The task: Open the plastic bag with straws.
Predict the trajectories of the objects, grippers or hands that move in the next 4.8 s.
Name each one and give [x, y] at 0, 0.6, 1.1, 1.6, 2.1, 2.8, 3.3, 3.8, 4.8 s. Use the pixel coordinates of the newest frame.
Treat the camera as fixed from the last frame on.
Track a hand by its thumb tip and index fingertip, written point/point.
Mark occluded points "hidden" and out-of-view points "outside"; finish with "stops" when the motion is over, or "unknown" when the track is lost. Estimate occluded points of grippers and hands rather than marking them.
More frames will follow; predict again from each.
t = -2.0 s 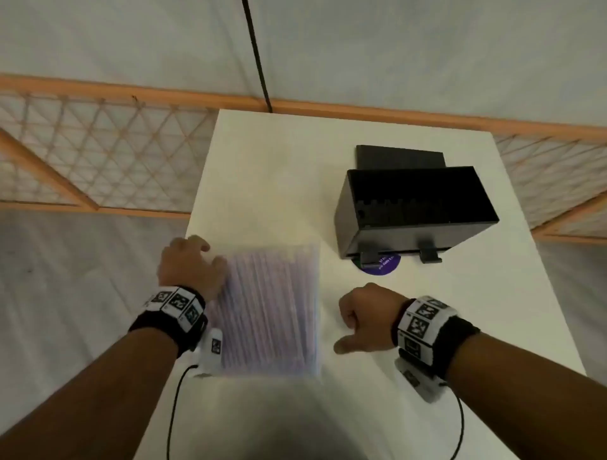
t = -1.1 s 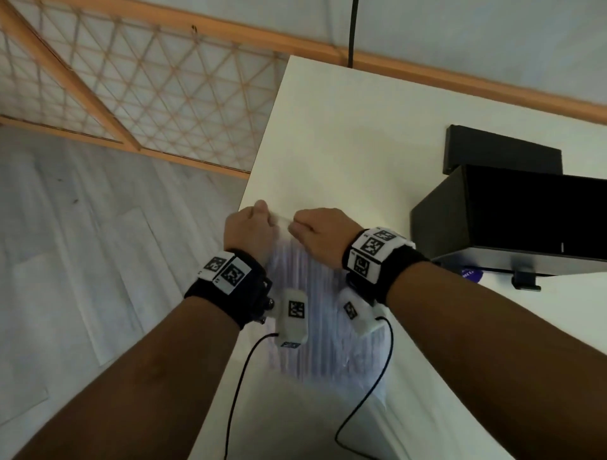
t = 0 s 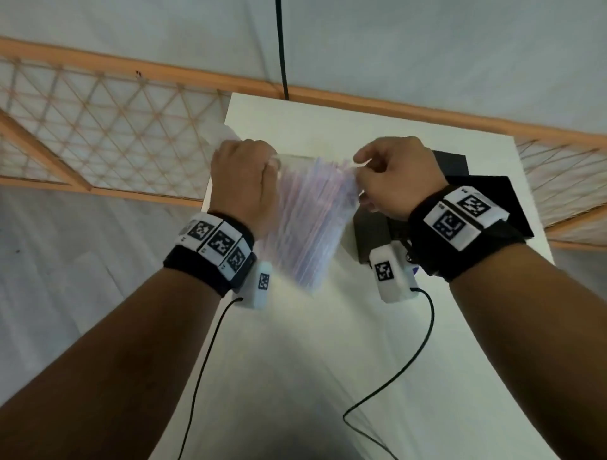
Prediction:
clear plastic bag: [302, 216] [309, 198] [319, 192] [315, 205] [291, 213] [459, 137] [500, 159] [458, 127] [477, 124]
bunch of pink and blue striped straws: [305, 223] [333, 205] [332, 202] [323, 202] [291, 222] [540, 157] [601, 188] [527, 130] [548, 131]
left hand: [267, 160]/[273, 175] [230, 139]/[183, 124] [234, 164]/[246, 196] [252, 123]/[268, 152] [265, 208]/[291, 210] [431, 79]/[493, 88] unknown
right hand: [361, 172]/[353, 167] [368, 186]/[358, 203] [370, 205]/[363, 172] [379, 223]/[360, 219] [326, 197]/[314, 206] outside/[446, 87] outside/[478, 102] [486, 130]/[508, 96] [474, 205]/[500, 113]

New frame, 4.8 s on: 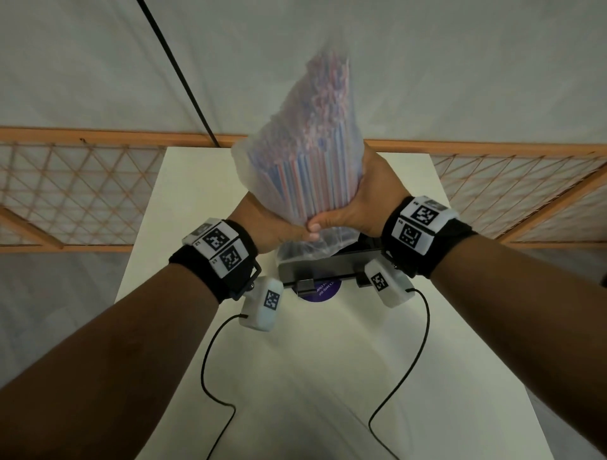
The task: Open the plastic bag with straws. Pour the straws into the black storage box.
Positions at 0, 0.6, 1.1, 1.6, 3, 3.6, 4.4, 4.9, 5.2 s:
clear plastic bag: [308, 156] [322, 193] [313, 190] [290, 156] [193, 233] [196, 268] [182, 276] [174, 267] [174, 267]
bunch of pink and blue striped straws: [311, 161] [320, 199] [308, 204] [265, 269] stops
black storage box: [340, 258] [340, 258] [340, 258] [340, 258] [343, 242] [330, 287] [325, 293] stops
left hand: [326, 240]/[306, 190] [323, 251]/[307, 214] [323, 234]/[305, 205] [279, 186]/[272, 159] [195, 225]/[185, 230] [215, 291]/[204, 281] [225, 291]/[210, 266] [223, 306]/[214, 275] [264, 340]/[235, 336]
right hand: [307, 225]/[326, 145] [317, 249]/[334, 202] [308, 246]/[320, 194] [295, 197]/[308, 138] [355, 272]/[359, 260] [351, 324]/[341, 322] [319, 333]/[334, 329] [304, 325]/[313, 323] [297, 318]/[310, 319]

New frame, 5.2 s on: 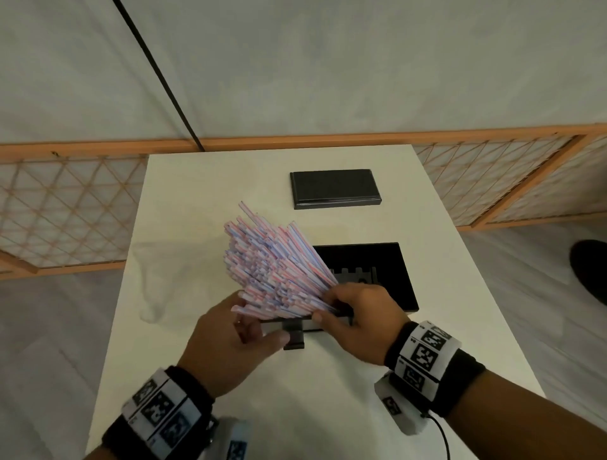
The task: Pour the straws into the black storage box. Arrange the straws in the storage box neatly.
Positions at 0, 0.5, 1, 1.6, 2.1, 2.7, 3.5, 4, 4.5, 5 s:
left hand: [284, 337]/[257, 336] [342, 295]/[326, 307] [315, 309]/[302, 324] [262, 275]/[250, 311] [284, 296]/[273, 302] [285, 303]/[267, 307] [289, 296]/[278, 328] [285, 293]/[278, 340] [279, 280]/[300, 309] [256, 272]/[225, 308]
right hand: [316, 312]/[326, 312] [328, 307]/[332, 312] [334, 299]/[329, 279] [349, 284]/[378, 291] [341, 296]/[355, 299] [335, 272]/[337, 275] [351, 300]/[352, 263] [335, 274]/[357, 297] [324, 298]/[318, 302] [324, 326]/[342, 317]

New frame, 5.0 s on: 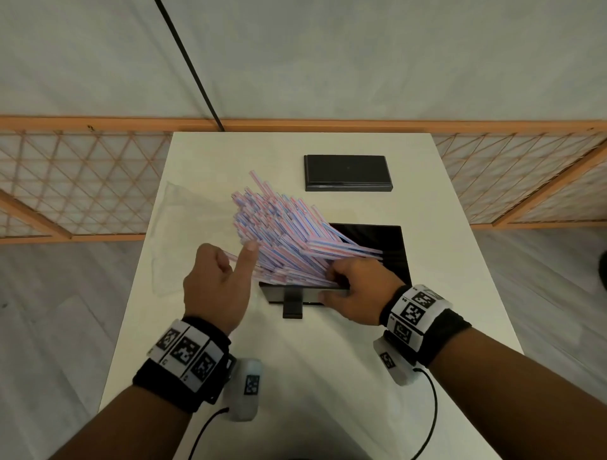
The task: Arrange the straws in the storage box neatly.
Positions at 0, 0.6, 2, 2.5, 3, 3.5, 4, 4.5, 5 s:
left hand: [255, 236]/[228, 268] [234, 238]/[260, 267] [282, 247]/[244, 256] [267, 233]/[284, 266] [261, 231]/[257, 260] [256, 228]/[264, 229] [254, 231]/[255, 223] [251, 241]/[258, 229] [257, 228]/[251, 226]
right hand: [319, 296]/[337, 290] [306, 294]/[313, 284] [290, 295]/[301, 281] [294, 284]/[308, 274] [322, 300]/[337, 292] [300, 299]/[305, 269] [298, 299]/[316, 289] [291, 292]/[304, 275] [286, 285]/[311, 283]

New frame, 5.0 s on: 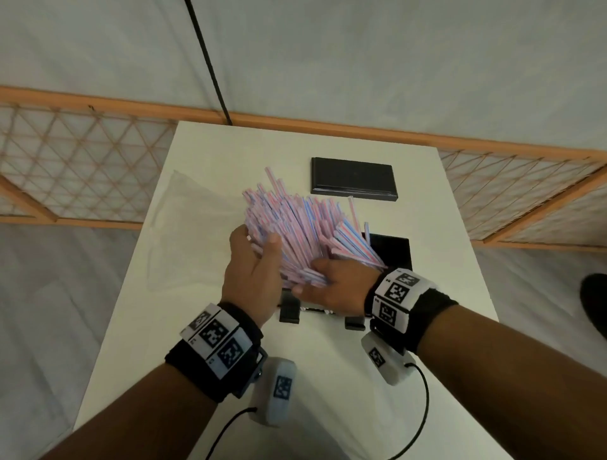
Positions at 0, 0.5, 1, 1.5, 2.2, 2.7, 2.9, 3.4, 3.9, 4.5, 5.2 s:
bunch of pink and blue striped straws: [302, 235] [299, 238] [300, 235] [301, 231] [288, 227] [292, 232] [291, 232] [298, 234] [298, 233] [296, 233] [289, 234]
left hand: [273, 228]/[262, 225] [269, 241]/[273, 229] [290, 257]/[278, 258] [285, 256]/[270, 249] [281, 260]/[269, 263] [280, 260]/[270, 260] [281, 262]/[271, 261] [283, 261]/[271, 261] [280, 232]/[268, 268] [270, 243]/[265, 272] [263, 243]/[262, 270]
right hand: [293, 288]/[317, 287] [283, 289]/[317, 300] [279, 289]/[314, 303] [293, 271]/[317, 276] [289, 246]/[294, 246] [298, 260]/[318, 267] [304, 251]/[313, 260] [308, 261]/[320, 281] [306, 264]/[304, 265] [296, 269]/[304, 260] [295, 255]/[301, 259]

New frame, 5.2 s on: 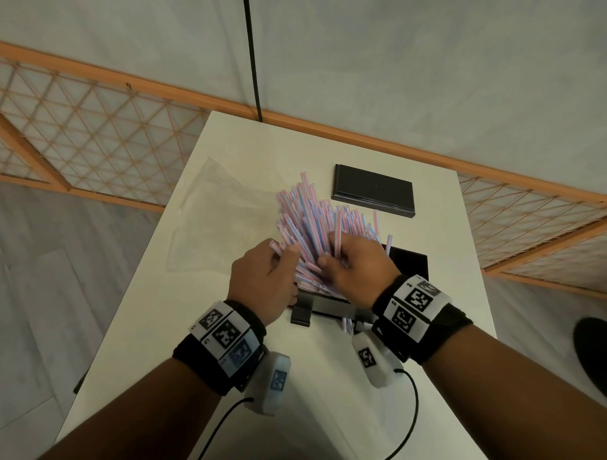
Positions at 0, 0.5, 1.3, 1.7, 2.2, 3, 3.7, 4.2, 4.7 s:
bunch of pink and blue striped straws: [318, 235] [317, 235] [331, 242] [333, 245] [332, 243] [323, 238] [323, 239] [326, 242] [325, 237]
left hand: [293, 241]/[287, 267] [289, 238]/[286, 268] [283, 206]/[276, 213] [285, 184]/[280, 207] [294, 218]/[266, 209] [292, 232]/[304, 235] [296, 229]/[271, 216] [297, 230]/[296, 228] [295, 239]/[310, 232]
right hand: [320, 257]/[325, 262] [324, 252]/[326, 229] [345, 283]/[346, 299] [344, 287]/[350, 304] [320, 296]/[337, 294] [313, 288]/[322, 261] [302, 295]/[324, 277] [312, 293]/[336, 296] [299, 290]/[298, 270]

